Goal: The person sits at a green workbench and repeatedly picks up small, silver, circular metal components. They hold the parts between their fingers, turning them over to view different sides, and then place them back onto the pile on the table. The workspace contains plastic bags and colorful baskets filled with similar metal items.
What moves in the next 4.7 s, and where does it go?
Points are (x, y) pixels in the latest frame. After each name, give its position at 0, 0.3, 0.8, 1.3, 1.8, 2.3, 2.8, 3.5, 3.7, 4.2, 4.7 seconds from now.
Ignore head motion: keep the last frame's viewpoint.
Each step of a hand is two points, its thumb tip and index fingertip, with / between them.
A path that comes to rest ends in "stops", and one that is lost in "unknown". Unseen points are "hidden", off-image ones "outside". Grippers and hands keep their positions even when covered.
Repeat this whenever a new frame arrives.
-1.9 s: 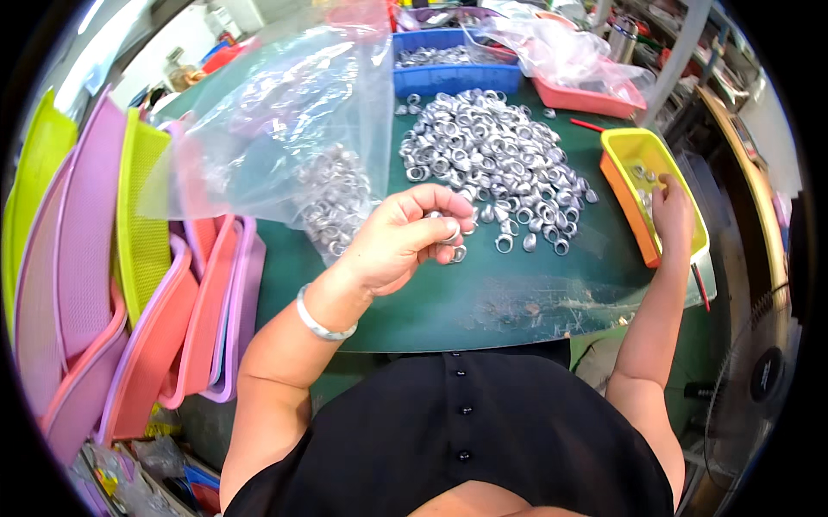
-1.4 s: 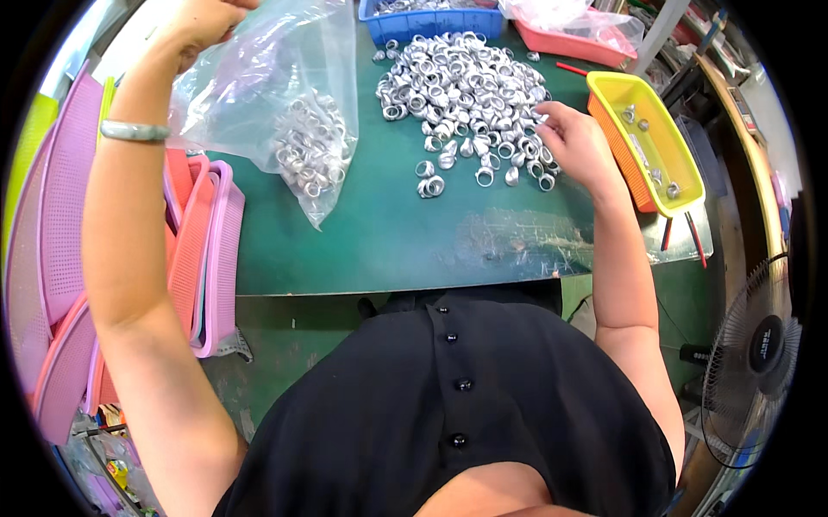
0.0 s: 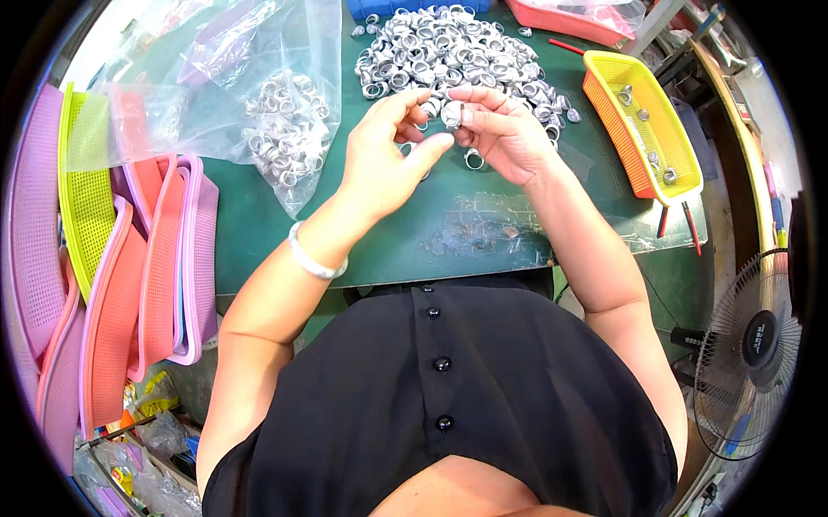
silver signet ring: (452, 115) (470, 122) (456, 132) (442, 128) (446, 130) (442, 129) (445, 127) (441, 127) (442, 131) (443, 127) (420, 132)
left hand: (442, 143)/(429, 98) (458, 137)/(458, 104) (458, 152)/(462, 118) (446, 142)/(448, 121) (443, 140)/(449, 118) (436, 132)/(443, 122) (438, 138)/(442, 108) (438, 139)/(437, 94) (444, 144)/(429, 85) (442, 143)/(432, 93) (418, 129)/(430, 114)
right hand: (467, 112)/(454, 95) (471, 118)/(458, 107) (460, 128)/(446, 117) (459, 129)/(445, 116) (459, 130)/(450, 109) (456, 138)/(455, 109) (455, 140)/(459, 97) (455, 143)/(461, 93) (457, 140)/(459, 93) (458, 139)/(460, 92) (472, 130)/(466, 96)

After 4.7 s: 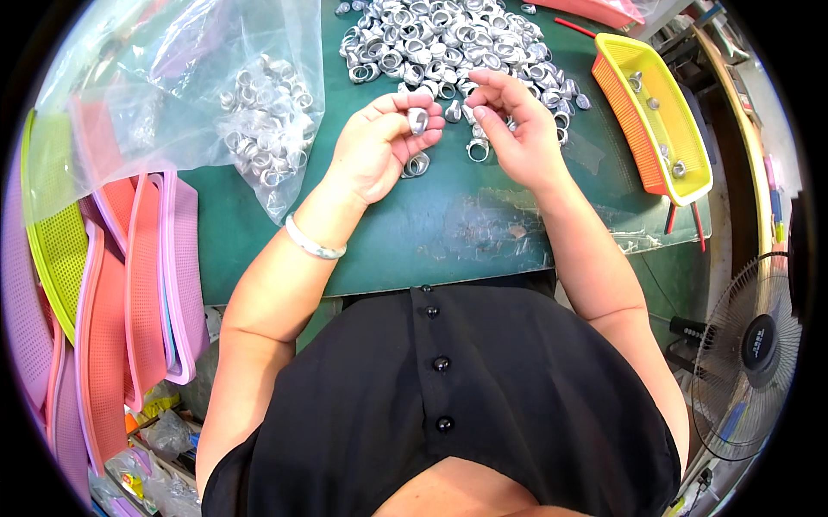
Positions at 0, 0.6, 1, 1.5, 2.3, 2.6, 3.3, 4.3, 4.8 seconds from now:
silver signet ring: (417, 120) (418, 139) (419, 149) (416, 148) (408, 143) (410, 144) (416, 155) (416, 145) (413, 146)
silver signet ring: (477, 150) (462, 143) (455, 133) (456, 132) (459, 128) (455, 129) (450, 124) (437, 120) hidden
left hand: (414, 117)/(428, 100) (443, 132)/(445, 119) (461, 157)/(461, 133) (446, 150)/(458, 116) (438, 142)/(442, 116) (448, 136)/(447, 128) (431, 115)/(443, 131) (422, 120)/(445, 105) (422, 121)/(430, 113)
right hand: (475, 119)/(469, 81) (474, 147)/(454, 104) (466, 140)/(459, 91) (458, 152)/(462, 77) (457, 147)/(467, 72) (457, 147)/(463, 76) (459, 139)/(465, 74) (473, 123)/(483, 66) (475, 127)/(470, 81)

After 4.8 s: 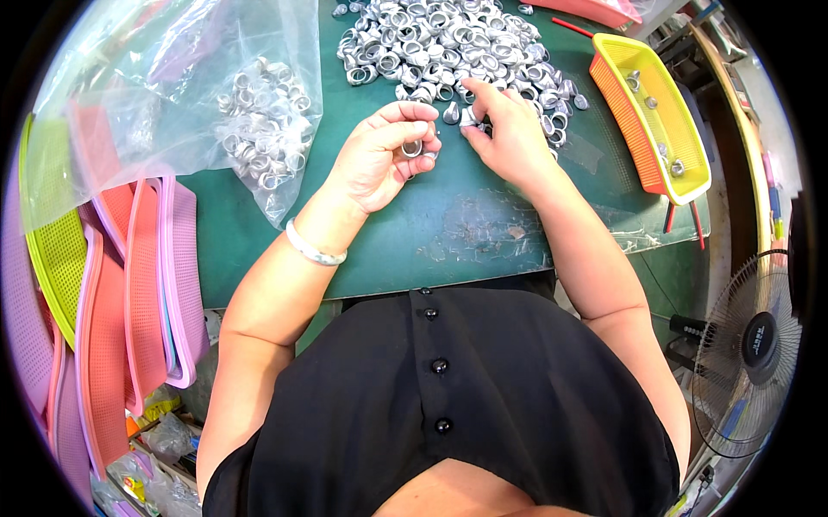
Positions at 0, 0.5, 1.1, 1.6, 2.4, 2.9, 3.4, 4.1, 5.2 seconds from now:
silver signet ring: (411, 147) (408, 146) (404, 144) hidden hidden hidden (407, 147) (383, 140) hidden
silver signet ring: (468, 118) (458, 114) (447, 124) (444, 122) (446, 126) (448, 125) (447, 127) (392, 121) hidden
silver signet ring: hidden hidden hidden hidden hidden hidden hidden (428, 153) (450, 121)
left hand: (420, 122)/(429, 114) (442, 135)/(445, 119) (446, 139)/(444, 113) (448, 134)/(451, 113) (442, 133)/(450, 104) (448, 141)/(436, 86) (449, 148)/(434, 83) (389, 96)/(398, 99) (431, 120)/(446, 123)
right hand: (474, 128)/(468, 82) (473, 120)/(471, 78) (463, 138)/(456, 87) (461, 139)/(464, 84) (462, 139)/(465, 81) (462, 141)/(464, 81) (458, 142)/(459, 82) (442, 158)/(424, 121) (467, 116)/(454, 93)

